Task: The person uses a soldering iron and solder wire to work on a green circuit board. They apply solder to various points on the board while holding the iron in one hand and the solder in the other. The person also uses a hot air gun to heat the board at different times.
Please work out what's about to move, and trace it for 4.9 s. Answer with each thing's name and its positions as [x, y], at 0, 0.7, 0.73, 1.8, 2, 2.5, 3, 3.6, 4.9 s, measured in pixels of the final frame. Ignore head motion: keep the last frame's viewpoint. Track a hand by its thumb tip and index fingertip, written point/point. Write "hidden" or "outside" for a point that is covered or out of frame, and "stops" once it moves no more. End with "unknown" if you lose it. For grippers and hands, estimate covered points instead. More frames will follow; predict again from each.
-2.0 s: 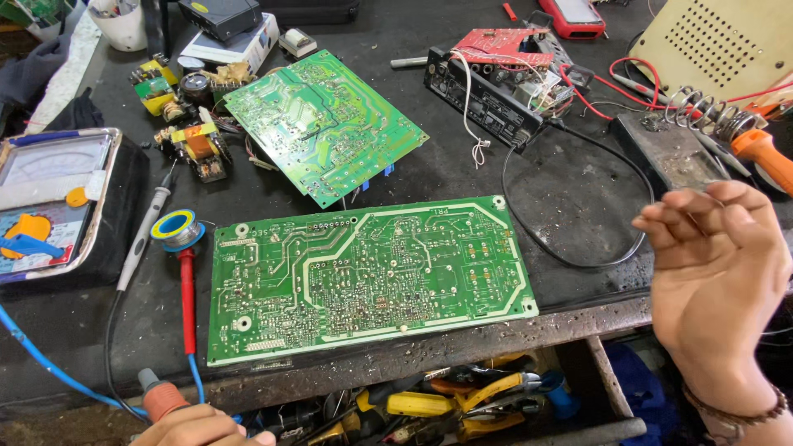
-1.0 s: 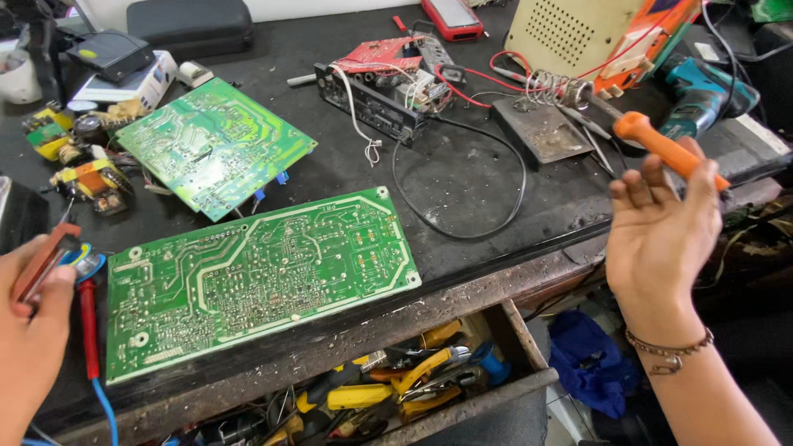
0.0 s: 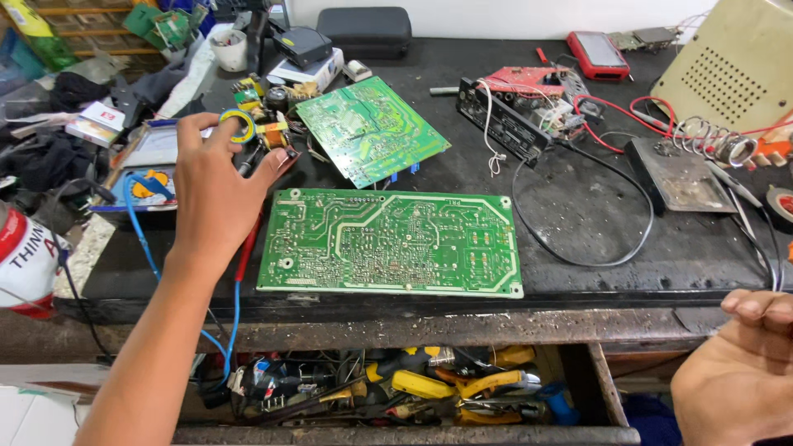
orange soldering iron: [789, 248] [608, 251] [603, 255] [574, 94] [529, 95] [515, 122] [541, 155] [554, 164] [525, 201]
blue and yellow solder spool: [235, 126] [456, 340] [457, 344] [374, 302] [375, 283] [397, 250] [388, 270] stops
red and black desoldering pump: [238, 177] [240, 213] stops
left hand: [278, 156]/[242, 126] [473, 371]/[447, 334] [475, 376]/[450, 339] [404, 274]/[391, 280] [402, 262]/[394, 265] [420, 239]/[412, 241] [412, 246]/[403, 250] stops
right hand: outside/[778, 318] [497, 360]/[561, 372] [496, 359]/[558, 375] [742, 122]/[600, 87] [666, 54]/[558, 88] [545, 83]/[530, 105] [535, 125]/[561, 143] [578, 95]/[568, 147] [554, 149]/[546, 187]

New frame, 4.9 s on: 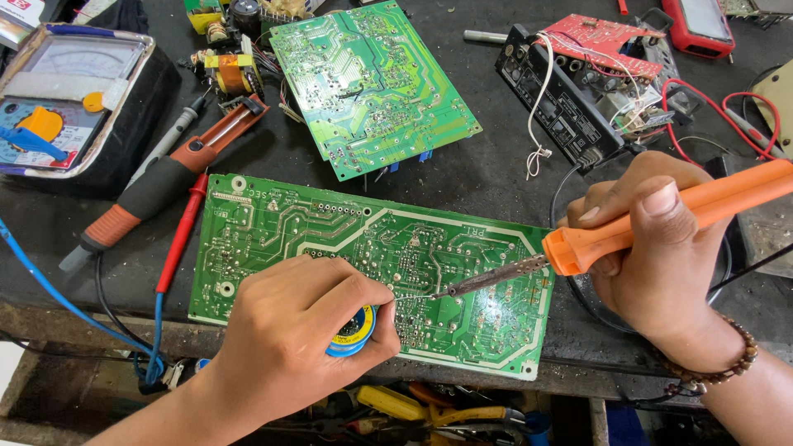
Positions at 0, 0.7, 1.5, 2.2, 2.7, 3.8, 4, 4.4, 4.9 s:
orange soldering iron: [571, 250] [571, 256] [593, 273] [574, 274] [572, 281] [572, 264] [571, 253] [572, 255] [572, 240]
blue and yellow solder spool: [351, 330] [356, 334] [358, 335] [360, 334] [363, 335] [373, 333] [372, 335] [377, 334] [152, 201]
left hand: [390, 296]/[377, 309] [391, 296]/[381, 307] [394, 295]/[383, 308] [392, 293]/[382, 308] [395, 291]/[386, 309] [402, 292]/[387, 317] [399, 291]/[387, 318] [403, 292]/[384, 319] [184, 206]/[200, 170]
right hand: [647, 190]/[607, 232] [641, 192]/[612, 235] [696, 223]/[650, 254] [679, 234]/[628, 252] [678, 243]/[627, 261] [656, 202]/[616, 248] [643, 181]/[608, 233] [634, 190]/[608, 234] [625, 179]/[613, 224]

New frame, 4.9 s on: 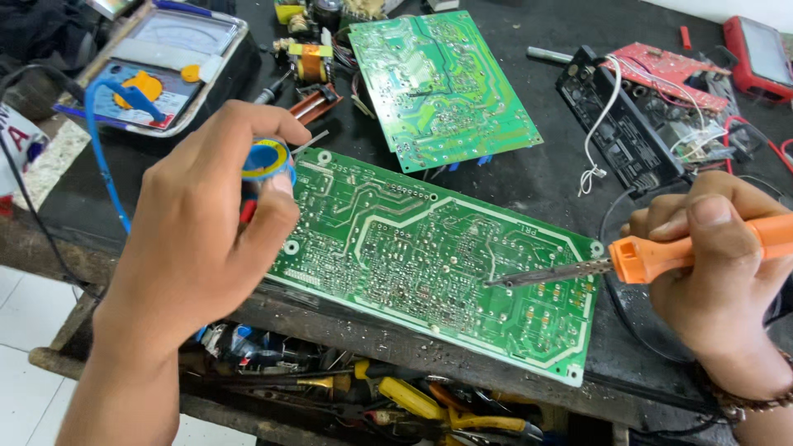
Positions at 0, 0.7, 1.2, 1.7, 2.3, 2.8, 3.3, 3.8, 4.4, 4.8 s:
orange soldering iron: [634, 260] [635, 263] [637, 259] [627, 251] [626, 247] [620, 240] [619, 249] [620, 257] stops
blue and yellow solder spool: [266, 166] [285, 122] [297, 138] stops
red and black desoldering pump: [301, 111] [301, 111] [260, 149] [251, 153] [165, 142] [278, 227] [334, 261] [342, 266] [357, 279] [387, 306]
left hand: [287, 176]/[300, 146] [289, 148]/[284, 82] [271, 153]/[274, 110] [262, 168]/[248, 131] [158, 152]/[172, 100] [243, 171]/[333, 162] [325, 218]/[392, 217] [337, 223]/[398, 226] [349, 253]/[386, 283] [383, 296]/[449, 283]
right hand: [701, 206]/[678, 250] [700, 213]/[680, 253] [717, 208]/[678, 247] [676, 197]/[664, 241] [686, 188]/[652, 234] [660, 180]/[646, 220] [631, 223]/[658, 227] [639, 216]/[677, 234] [630, 218]/[681, 235] [629, 219]/[681, 237]

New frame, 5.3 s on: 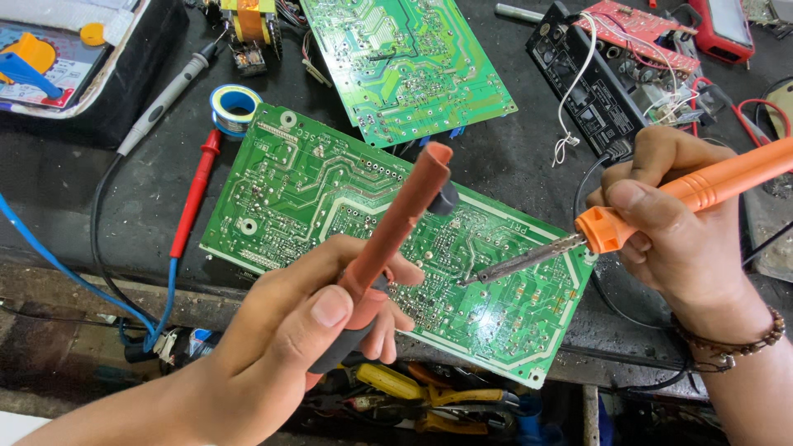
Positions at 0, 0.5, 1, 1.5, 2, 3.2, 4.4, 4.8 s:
orange soldering iron: [602, 229] [605, 229] [604, 232] [605, 242] [608, 255] [612, 253] stops
blue and yellow solder spool: [235, 109] [235, 109] [235, 109] [235, 109] [235, 109] [235, 109] [388, 314] [400, 331]
red and black desoldering pump: [351, 318] [324, 309] [326, 306] [335, 309] [342, 308] [244, 297] [160, 144] [160, 144]
left hand: [341, 293]/[416, 278] [317, 295]/[371, 256] [309, 260]/[371, 255] [328, 270]/[384, 261] [333, 268]/[389, 259] [232, 241]/[307, 246] [389, 341]/[376, 325] [417, 349]/[385, 339]
right hand: [614, 189]/[663, 208] [616, 190]/[660, 207] [617, 190]/[660, 210] [624, 199]/[674, 215] [624, 219]/[662, 237] [632, 228]/[668, 230] [629, 218]/[670, 243] [628, 222]/[673, 244]

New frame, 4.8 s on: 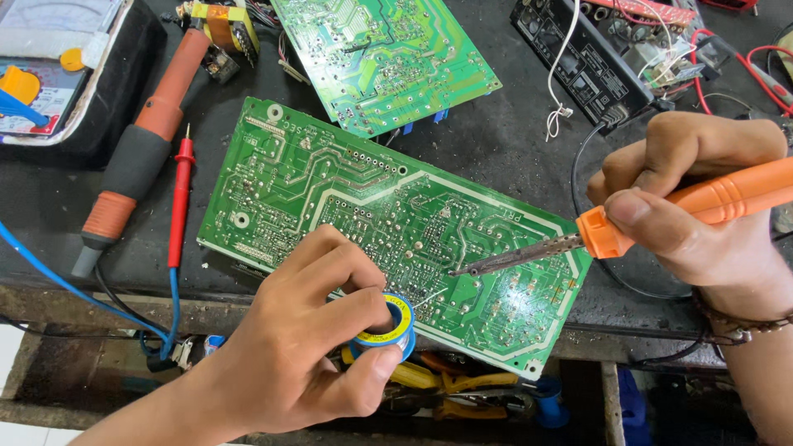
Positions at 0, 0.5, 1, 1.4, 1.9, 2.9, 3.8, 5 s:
blue and yellow solder spool: [382, 326] [398, 320] [401, 315] [405, 317] [409, 316] [133, 112] [211, 147] [211, 147]
red and black desoldering pump: [136, 162] [136, 162] [136, 162] [136, 162] [136, 162] [136, 162] [97, 147] outside
left hand: [396, 343]/[368, 335] [419, 334]/[384, 328] [422, 332]/[386, 326] [426, 333]/[389, 326] [429, 335]/[394, 327] [144, 133]/[120, 103] [94, 147]/[80, 90] outside
right hand: [612, 194]/[662, 212] [609, 196]/[661, 217] [610, 200]/[664, 217] [609, 201]/[662, 216] [610, 199]/[662, 216] [618, 207]/[657, 217] [615, 198]/[667, 216] [619, 210]/[655, 224]

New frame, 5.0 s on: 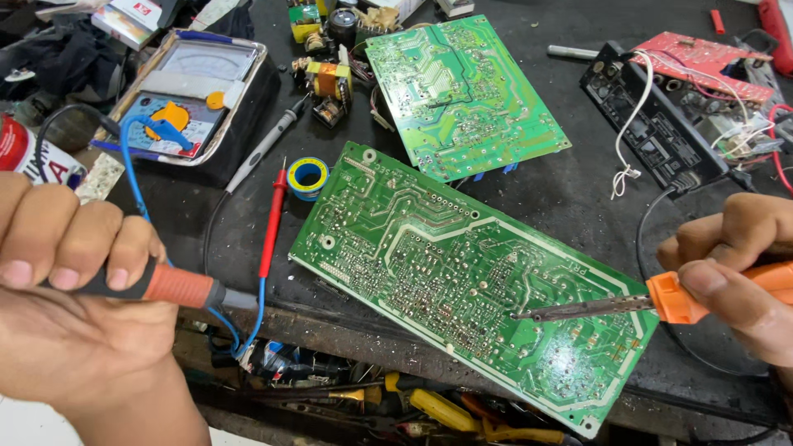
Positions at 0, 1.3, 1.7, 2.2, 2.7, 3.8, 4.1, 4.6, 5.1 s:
orange soldering iron: [673, 297] [680, 281] [675, 286] [710, 282] outside outside outside outside [730, 158]
red and black desoldering pump: [99, 275] [51, 268] [71, 260] [95, 257] outside outside outside outside [338, 425]
left hand: outside/[0, 265] outside [0, 222]/[25, 235] [0, 226]/[23, 222] outside outside outside outside [343, 389]/[339, 387]
right hand: [689, 272]/[728, 290] [690, 254]/[708, 253] [690, 256]/[718, 272] [735, 240]/[777, 265] outside outside outside outside [786, 116]/[776, 177]

